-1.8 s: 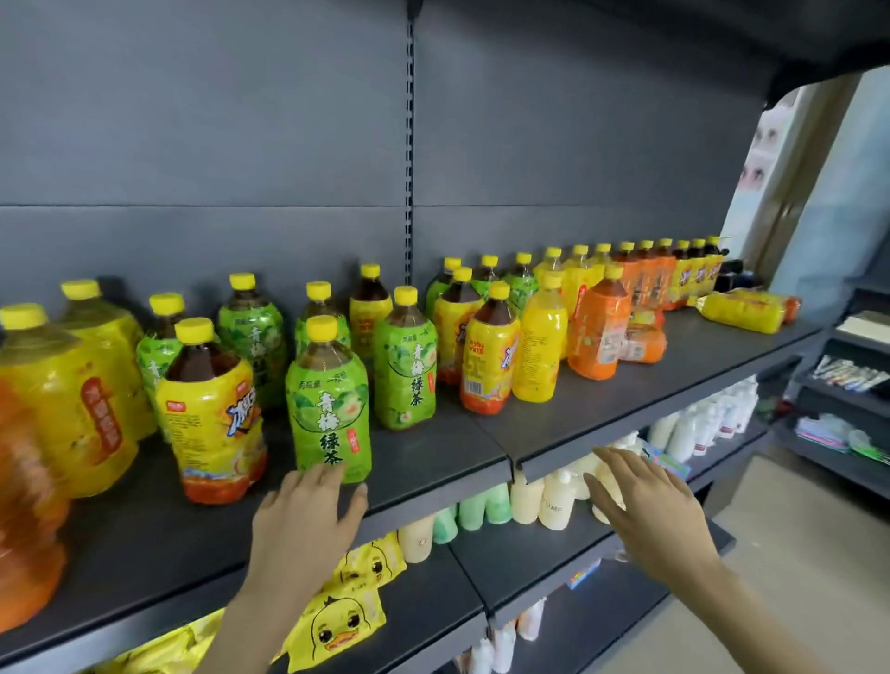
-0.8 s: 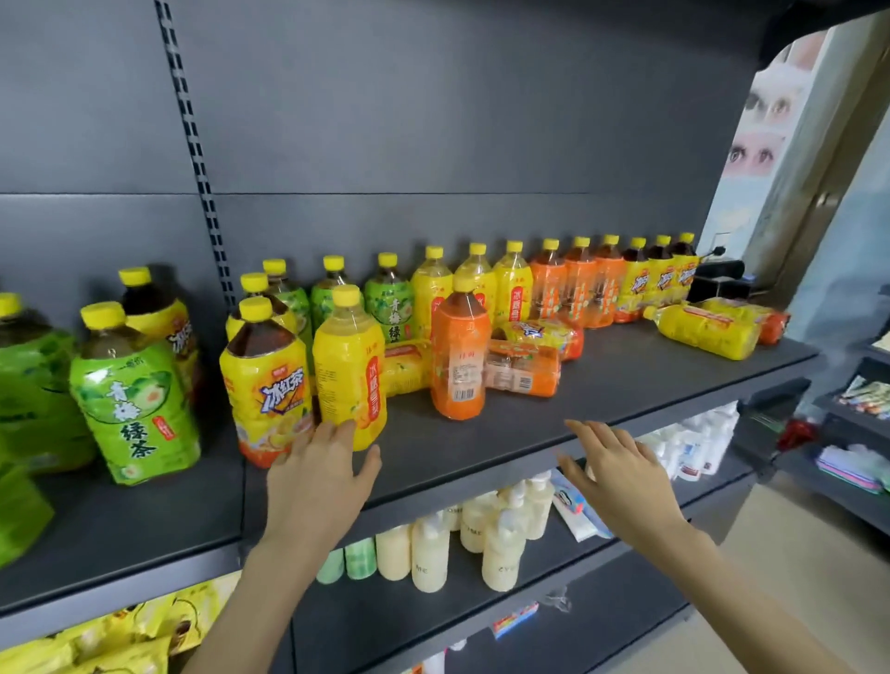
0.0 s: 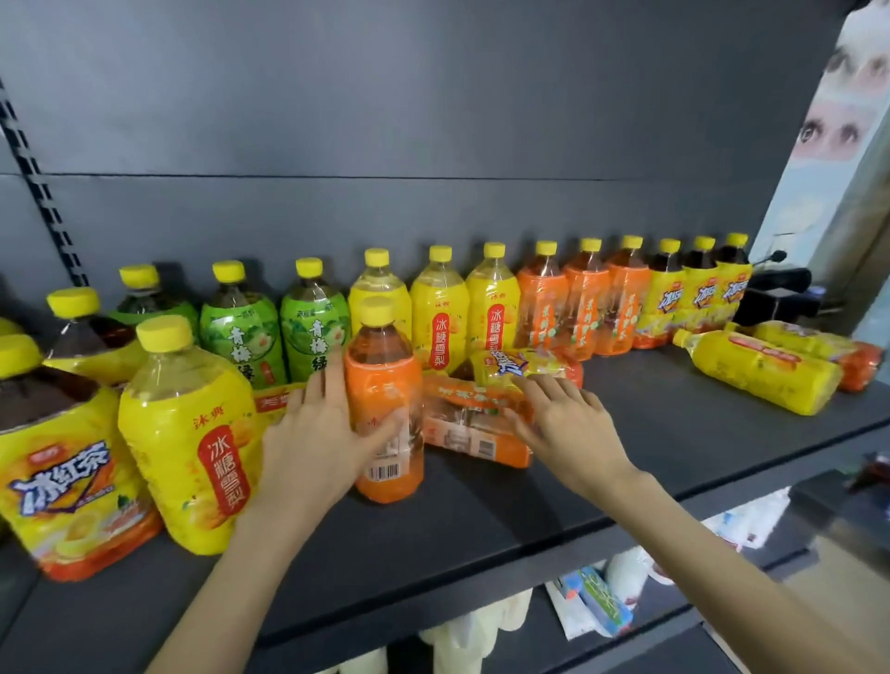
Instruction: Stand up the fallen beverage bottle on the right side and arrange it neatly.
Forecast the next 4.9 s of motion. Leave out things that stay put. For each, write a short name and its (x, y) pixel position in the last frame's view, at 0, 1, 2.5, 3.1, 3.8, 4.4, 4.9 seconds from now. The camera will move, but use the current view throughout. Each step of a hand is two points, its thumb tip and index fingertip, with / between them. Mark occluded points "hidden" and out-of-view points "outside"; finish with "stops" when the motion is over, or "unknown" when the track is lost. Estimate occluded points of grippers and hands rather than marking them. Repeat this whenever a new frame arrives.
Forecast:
orange tea bottle: (473, 421) (502, 437) (465, 364) (450, 363) stops
iced black tea bottle with yellow label: (526, 368) (526, 368) (526, 368) (526, 368) (524, 375) (528, 365) (557, 342)
left hand: (409, 403)/(330, 334) (429, 366)/(340, 326) (427, 372)/(349, 335) stops
right hand: (509, 416)/(519, 391) (466, 444)/(447, 390) (443, 385)/(489, 330) (464, 398)/(480, 333) (494, 404)/(485, 340) (498, 386)/(508, 329) (548, 344)/(575, 306)

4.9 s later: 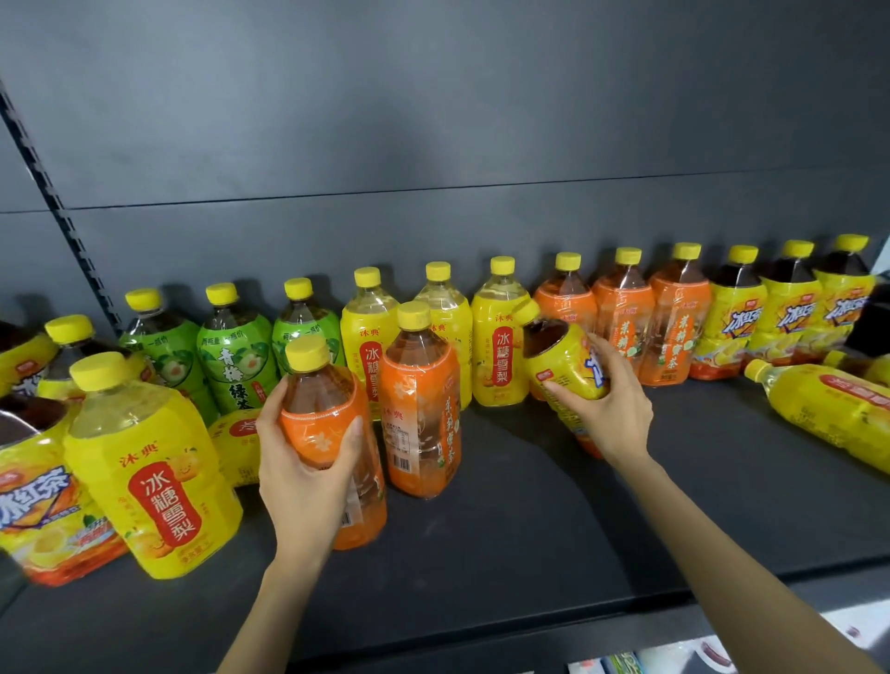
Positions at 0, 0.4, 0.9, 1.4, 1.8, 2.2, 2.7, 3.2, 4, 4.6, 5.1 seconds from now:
orange tea bottle: (328, 445) (333, 442) (348, 437) (405, 427) (446, 417) stops
orange tea bottle: (420, 403) (420, 403) (420, 403) (466, 362) (503, 360) (509, 379) stops
iced black tea bottle with yellow label: (570, 375) (614, 377) (607, 384) stops
yellow pear drink bottle: (238, 446) (238, 446) (238, 446) (238, 446) (238, 446) (238, 446) (260, 446) (296, 469) (310, 454) (326, 421) (335, 421)
left hand: (359, 424)/(283, 378) (362, 420)/(285, 376) (331, 440)/(292, 390) (354, 422)/(364, 379) (417, 432)/(413, 392) (197, 447)/(140, 414) (194, 458)/(124, 415) (197, 457)/(127, 418) (196, 453)/(129, 415) (196, 453)/(128, 416) (242, 530)/(200, 463)
right hand: (549, 381)/(591, 335) (594, 384)/(662, 353) (415, 424)/(463, 342) (393, 419)/(427, 342) (445, 408)/(473, 336) (312, 470)/(288, 431) (254, 460)/(226, 421) (270, 478)/(272, 421) (249, 447)/(273, 368) (290, 437)/(360, 359) (354, 485)/(353, 414)

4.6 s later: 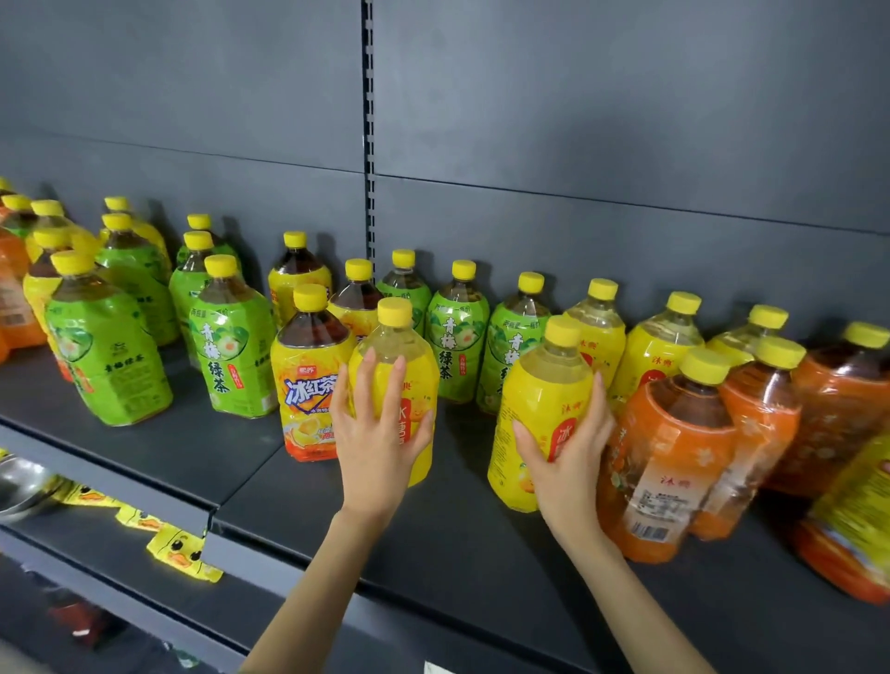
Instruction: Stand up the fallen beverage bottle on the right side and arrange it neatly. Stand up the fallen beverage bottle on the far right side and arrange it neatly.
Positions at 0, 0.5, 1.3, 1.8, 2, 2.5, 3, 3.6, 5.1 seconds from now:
left hand: (426, 402)/(396, 354) (437, 481)/(425, 411) outside outside outside outside outside outside outside
right hand: (510, 420)/(595, 370) (557, 490)/(575, 421) outside unknown

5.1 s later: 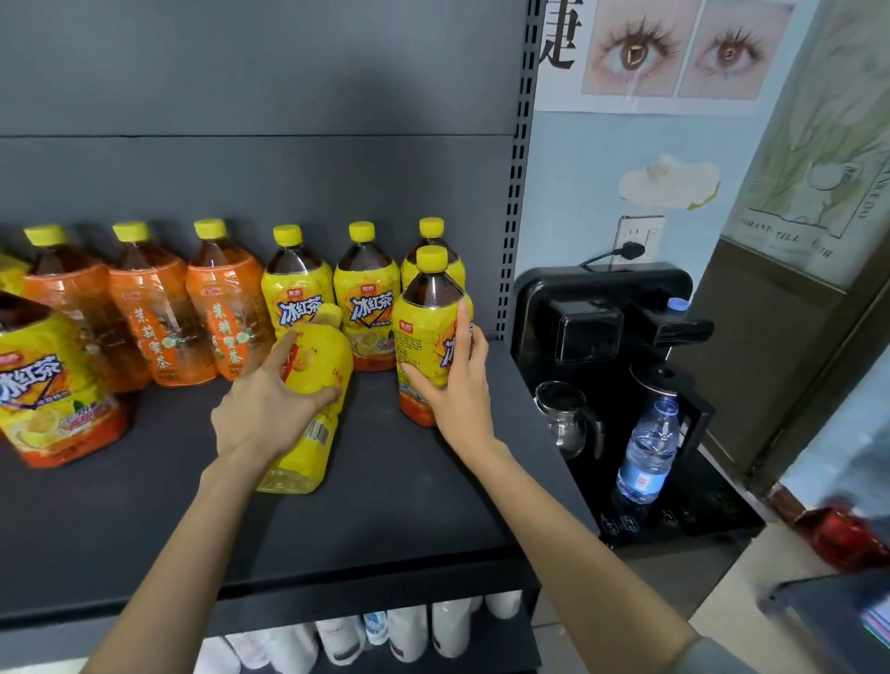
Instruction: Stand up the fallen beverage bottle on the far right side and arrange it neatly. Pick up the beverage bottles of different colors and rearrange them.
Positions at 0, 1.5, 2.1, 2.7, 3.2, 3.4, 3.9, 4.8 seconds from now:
yellow pear drink bottle: (306, 403) (244, 411) stops
left hand: (340, 382)/(291, 324) outside outside outside unknown
right hand: (406, 360)/(465, 298) (300, 593)/(325, 548) outside outside outside outside outside outside

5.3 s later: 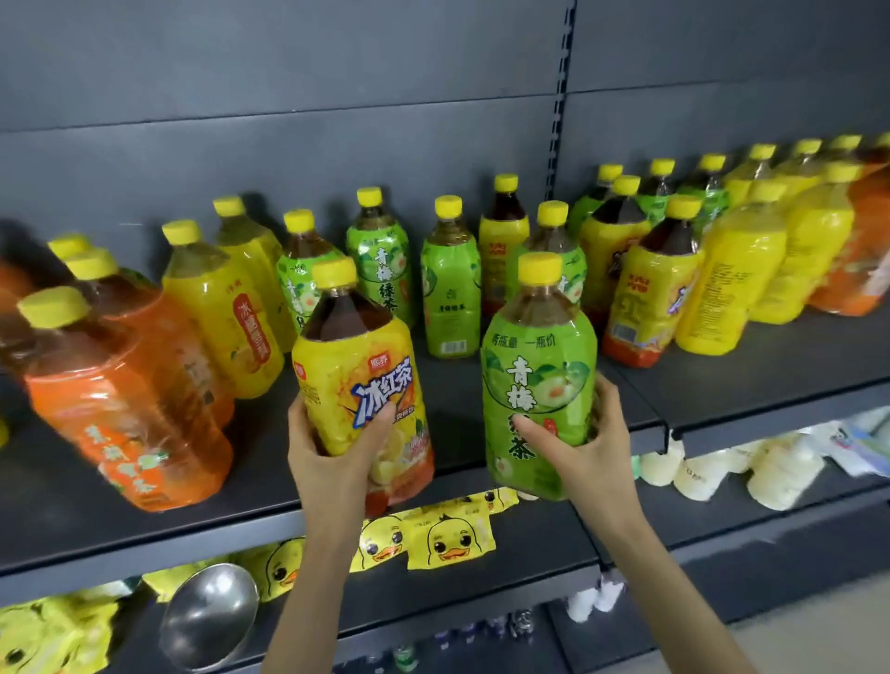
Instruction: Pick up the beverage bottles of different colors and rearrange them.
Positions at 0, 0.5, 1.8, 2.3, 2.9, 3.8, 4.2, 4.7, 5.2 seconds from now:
iced black tea bottle with yellow label: (362, 393) (644, 415) outside outside outside outside stops
green plum tea bottle: (538, 379) outside outside outside outside outside stops
left hand: (394, 417)/(334, 377) (716, 456)/(596, 391) outside outside outside outside outside outside (781, 592)/(743, 562)
right hand: (509, 425)/(563, 367) (886, 480)/outside outside outside outside outside outside outside (881, 427)/(816, 408)

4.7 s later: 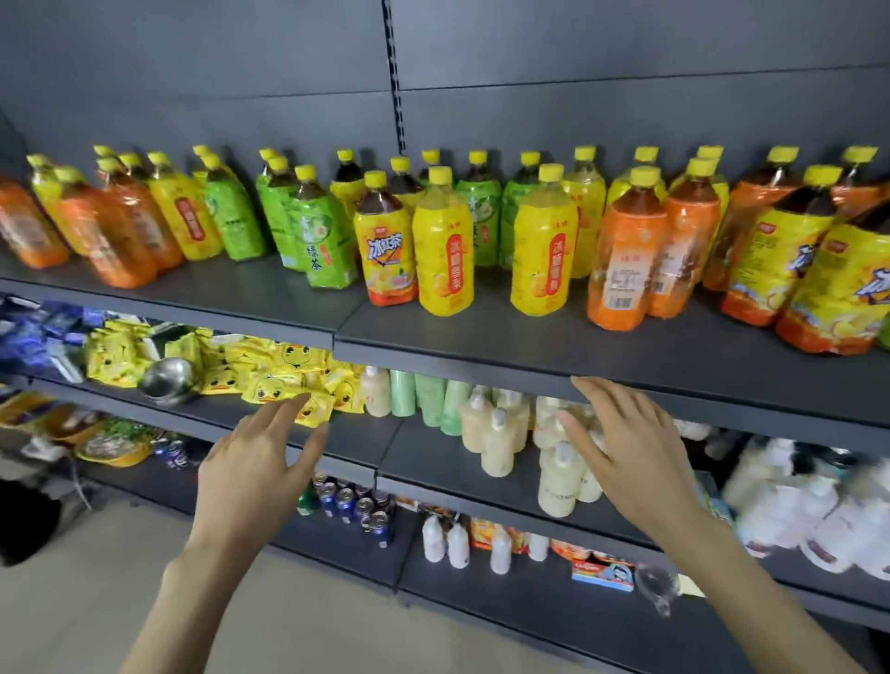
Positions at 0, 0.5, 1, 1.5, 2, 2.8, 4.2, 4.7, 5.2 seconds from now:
green plum tea bottle: (284, 215) (284, 215) (284, 215) (284, 215) (285, 212) (250, 232) (459, 328) (631, 288) (746, 280)
green plum tea bottle: (321, 231) (321, 231) (321, 231) (321, 231) (320, 229) (259, 254) (563, 436) (763, 368) outside
left hand: (324, 426)/(307, 402) (183, 361)/(181, 344) (105, 339)/(106, 326) (165, 267)/(170, 248) (295, 230)/(272, 196) (250, 255)/(249, 230) (436, 354)/(467, 319) (623, 313)/(630, 268) (772, 307)/(728, 272)
right hand: (568, 409)/(577, 388) (376, 351)/(398, 345) (256, 305)/(286, 290) (269, 264)/(291, 224) (304, 241)/(338, 222) (230, 267)/(286, 255) (519, 445)/(591, 442) (716, 366)/(791, 375) (857, 327)/outside

